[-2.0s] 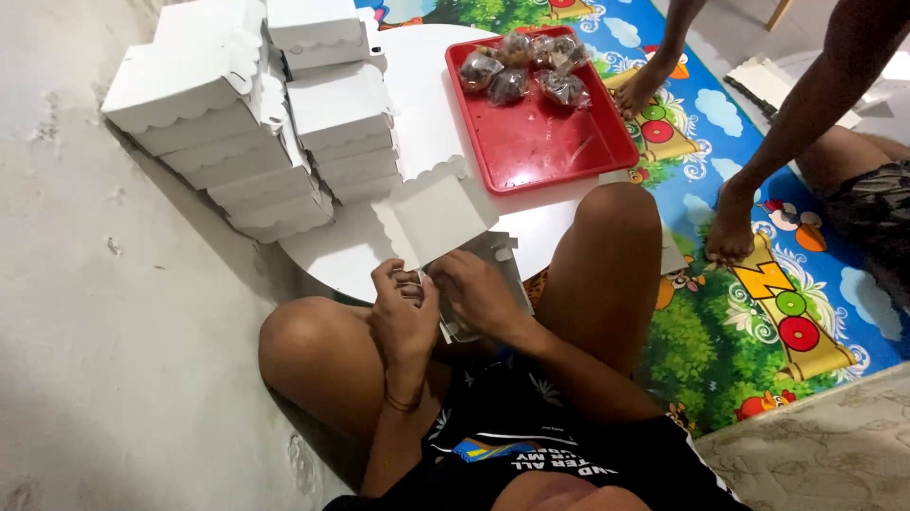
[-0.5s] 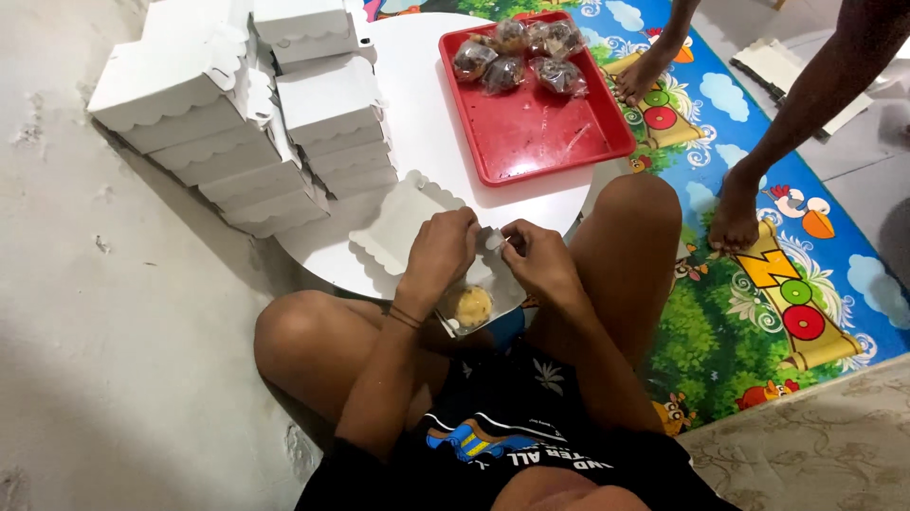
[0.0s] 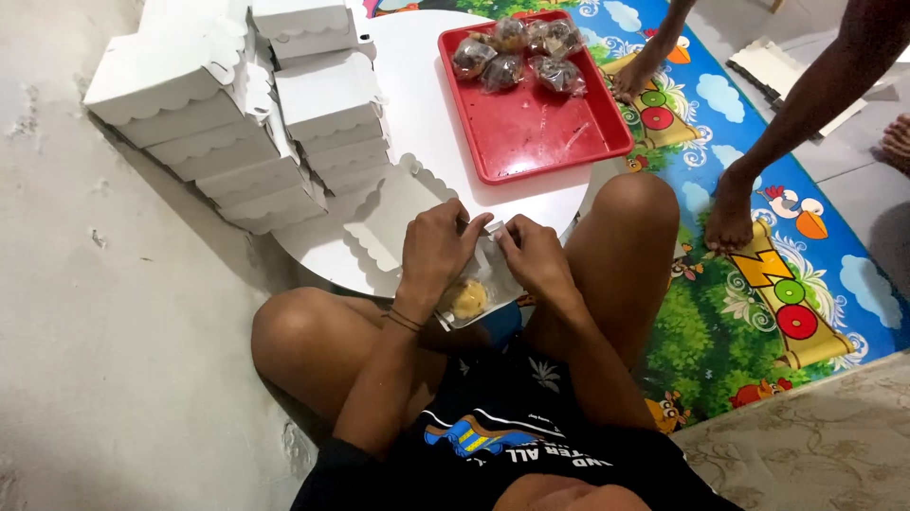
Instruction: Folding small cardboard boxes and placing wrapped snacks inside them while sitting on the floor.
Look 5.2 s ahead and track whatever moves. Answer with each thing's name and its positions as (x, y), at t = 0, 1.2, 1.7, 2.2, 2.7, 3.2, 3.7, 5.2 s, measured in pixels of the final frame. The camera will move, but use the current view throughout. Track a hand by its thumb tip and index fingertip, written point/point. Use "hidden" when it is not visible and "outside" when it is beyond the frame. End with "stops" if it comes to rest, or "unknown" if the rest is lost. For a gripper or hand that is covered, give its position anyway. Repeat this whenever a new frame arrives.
white scalloped cardboard box: (444, 255) (453, 218) stops
wrapped yellow snack: (468, 298) hidden (481, 280) (482, 277) hidden hidden hidden (470, 282)
left hand: (483, 218)/(465, 224) (485, 228)/(489, 212) (482, 231)/(490, 214) (481, 234)/(491, 213) (479, 233)/(488, 220) (486, 234)/(487, 225) (480, 237)/(487, 223) (469, 208)/(457, 177)
right hand: (500, 231)/(500, 235) (489, 217)/(490, 219) (487, 224)/(487, 226) (491, 220)/(486, 226) (498, 219)/(491, 224) (498, 223)/(490, 220) (492, 225)/(494, 210) (469, 164)/(466, 126)

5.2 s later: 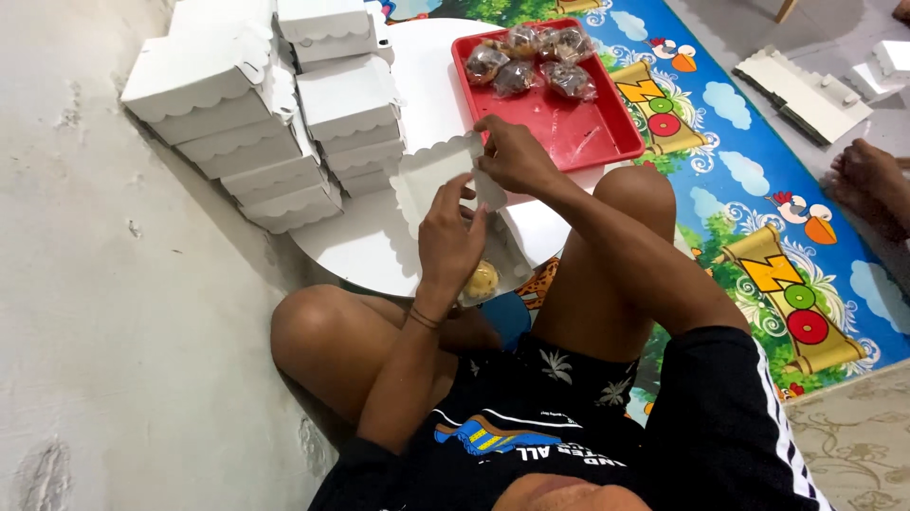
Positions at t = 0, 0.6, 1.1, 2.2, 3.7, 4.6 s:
white scalloped cardboard box: (462, 221) (463, 229) (463, 237) stops
left hand: (483, 206)/(472, 176) (475, 177)/(462, 138) (476, 179)/(458, 166) (463, 181)/(445, 165) (476, 186)/(476, 180) (474, 187)/(475, 182)
right hand: (482, 164)/(479, 128) (489, 176)/(476, 155) (482, 183)/(475, 179) (489, 172)/(486, 168) (480, 177)/(480, 177) (479, 181)/(478, 181)

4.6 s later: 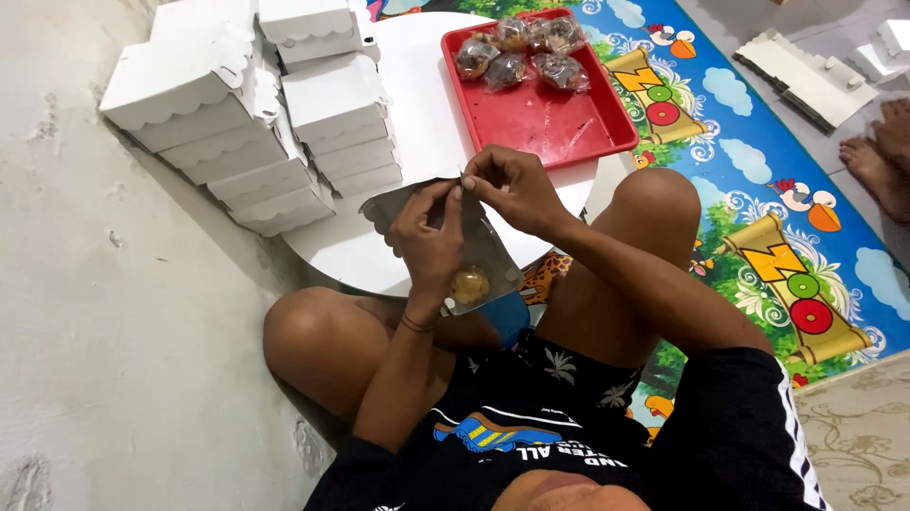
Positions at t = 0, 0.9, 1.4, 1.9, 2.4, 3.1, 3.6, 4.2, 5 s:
white scalloped cardboard box: (455, 241) (455, 239) (457, 240) (456, 241) (455, 239) (456, 238) (459, 242) (468, 230) (489, 233)
left hand: (458, 188)/(459, 182) (456, 182)/(459, 179) (458, 183)/(462, 181) (458, 187)/(463, 184) (451, 183)/(454, 179) (455, 188)/(458, 188) (464, 191)/(460, 187) (432, 186)/(415, 163) (460, 179)/(460, 177)
right hand: (464, 181)/(464, 180) (462, 180)/(465, 181) (468, 180)/(466, 184) (468, 185)/(465, 186) (461, 178)/(463, 176) (458, 193)/(466, 183) (460, 189)/(472, 175) (504, 155)/(496, 146) (466, 177)/(452, 179)

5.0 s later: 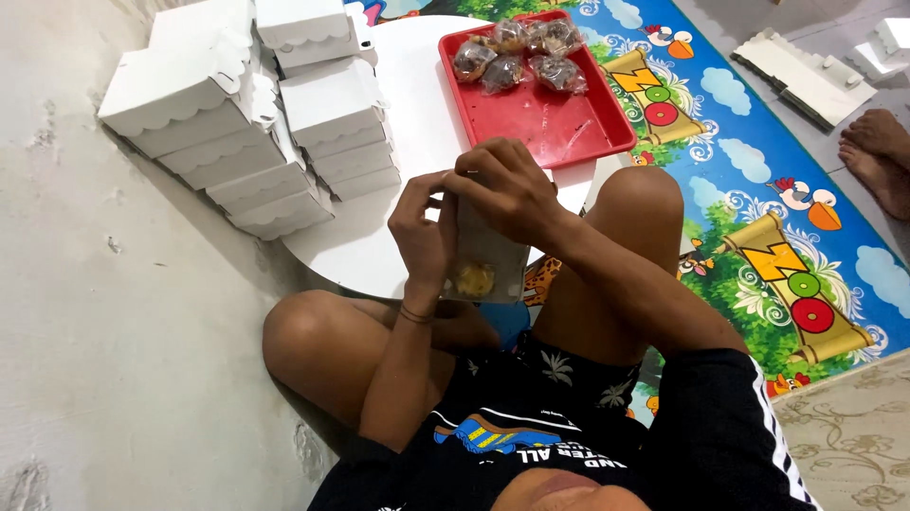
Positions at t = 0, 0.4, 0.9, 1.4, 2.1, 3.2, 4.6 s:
white scalloped cardboard box: (483, 234) (484, 238) (489, 247) (472, 225) (467, 205) stops
wrapped yellow snack: (475, 280) (479, 287) (483, 300) (478, 274) (485, 248) stops
left hand: (454, 181)/(454, 179) (439, 177)/(436, 175) (447, 178)/(443, 176) (413, 171)/(410, 167) (416, 170)/(412, 170) (422, 171)/(420, 170) (435, 176)/(425, 152)
right hand: (460, 178)/(446, 180) (468, 165)/(447, 171) (454, 174)/(455, 163) (444, 156)/(434, 150) (425, 165)/(423, 158) (427, 167)/(429, 166) (439, 169)/(433, 165)

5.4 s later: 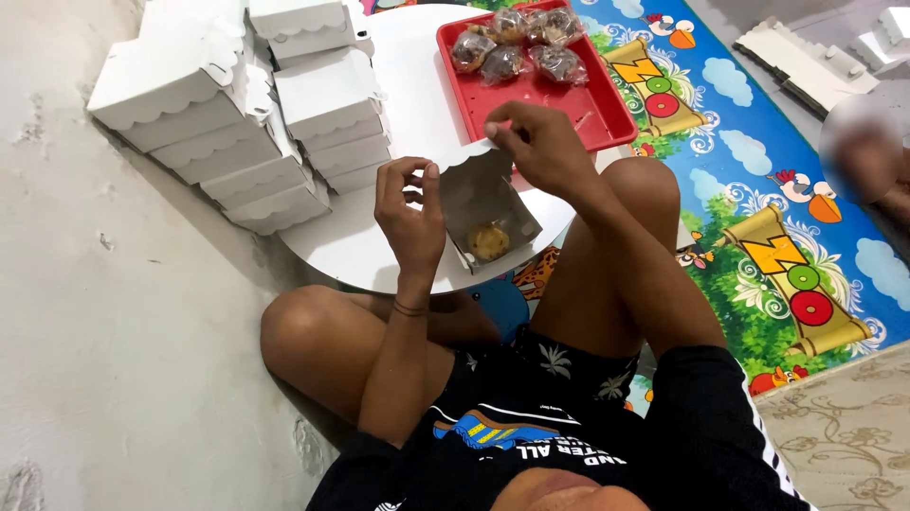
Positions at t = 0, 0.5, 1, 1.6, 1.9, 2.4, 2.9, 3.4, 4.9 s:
wrapped chocolate-topped snack: (559, 64) (559, 64) (559, 64) (554, 59) (559, 46) (518, 195) (477, 208) stops
left hand: (429, 166)/(429, 167) (423, 166)/(423, 161) (431, 170)/(422, 162) (422, 167)/(414, 157) (422, 167)/(415, 155) (421, 172)/(421, 152) (425, 174)/(426, 154) (442, 210)/(414, 176) (445, 203)/(439, 193)
right hand: (488, 124)/(487, 122) (479, 144)/(480, 149) (549, 52)/(541, 49) (561, 65)/(567, 58) (577, 26)/(581, 31) (536, 152)/(524, 157) (520, 127)/(513, 120) (530, 204)/(523, 170) (508, 201)/(503, 184)

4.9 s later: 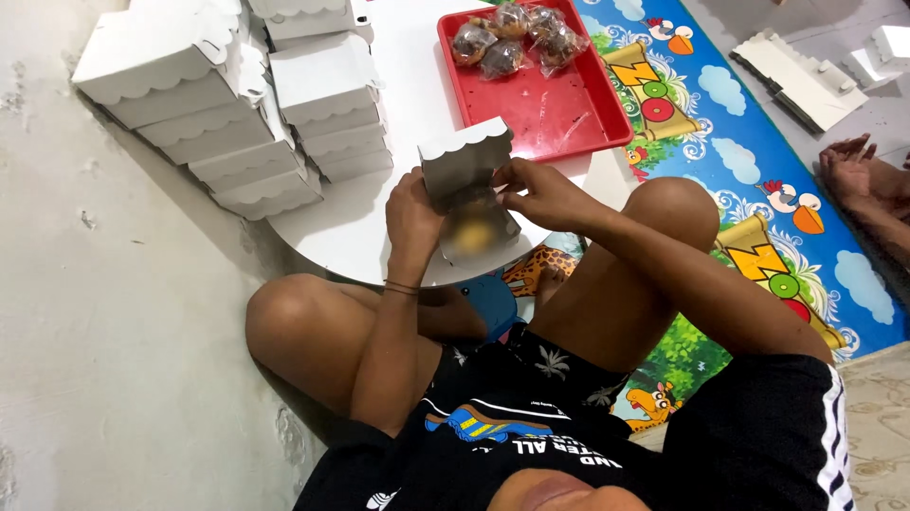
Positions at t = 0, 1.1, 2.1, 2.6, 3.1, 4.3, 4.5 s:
white scalloped cardboard box: (469, 193) (466, 197) (471, 205) stops
left hand: (438, 197)/(433, 187) (409, 182)/(422, 150) (424, 201)/(416, 170) (422, 213)/(417, 181) (444, 270)/(422, 205) (444, 258)/(433, 215) (441, 257)/(431, 215)
right hand: (502, 199)/(497, 182) (512, 149)/(483, 125) (514, 173)/(493, 156) (527, 189)/(499, 170) (522, 224)/(502, 198) (520, 238)/(503, 196) (520, 238)/(503, 200)

